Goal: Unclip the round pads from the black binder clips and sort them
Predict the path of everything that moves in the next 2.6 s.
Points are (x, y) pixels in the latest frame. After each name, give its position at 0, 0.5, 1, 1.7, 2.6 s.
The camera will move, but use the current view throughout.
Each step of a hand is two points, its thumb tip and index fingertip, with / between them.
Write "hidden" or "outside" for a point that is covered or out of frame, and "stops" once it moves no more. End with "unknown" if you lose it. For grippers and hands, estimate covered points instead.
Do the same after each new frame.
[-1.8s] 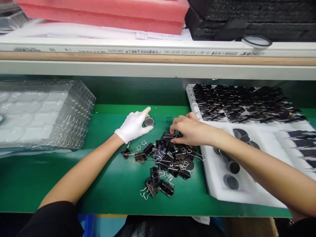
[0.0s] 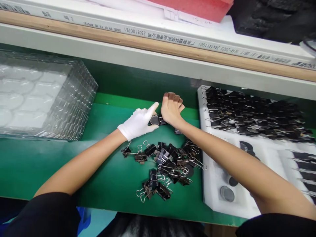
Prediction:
black binder clip: (162, 121) (153, 116) (144, 118) (149, 122) (150, 116)
black binder clip: (178, 131) (178, 131) (171, 124) (165, 123) (165, 119)
left hand: (155, 125)/(157, 104) (155, 127)/(151, 102) (150, 126)/(145, 113) (154, 127)/(152, 117) (156, 121)/(154, 112)
right hand: (166, 95)/(164, 96) (168, 97)/(166, 100) (170, 119)/(168, 121) (169, 96)/(165, 97) (164, 97)/(158, 103)

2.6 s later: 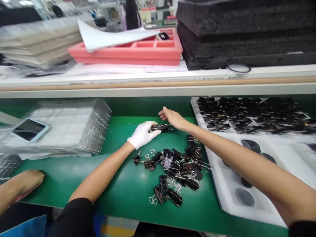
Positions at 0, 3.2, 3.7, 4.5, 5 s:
right hand: (161, 111)/(158, 116) outside outside unknown

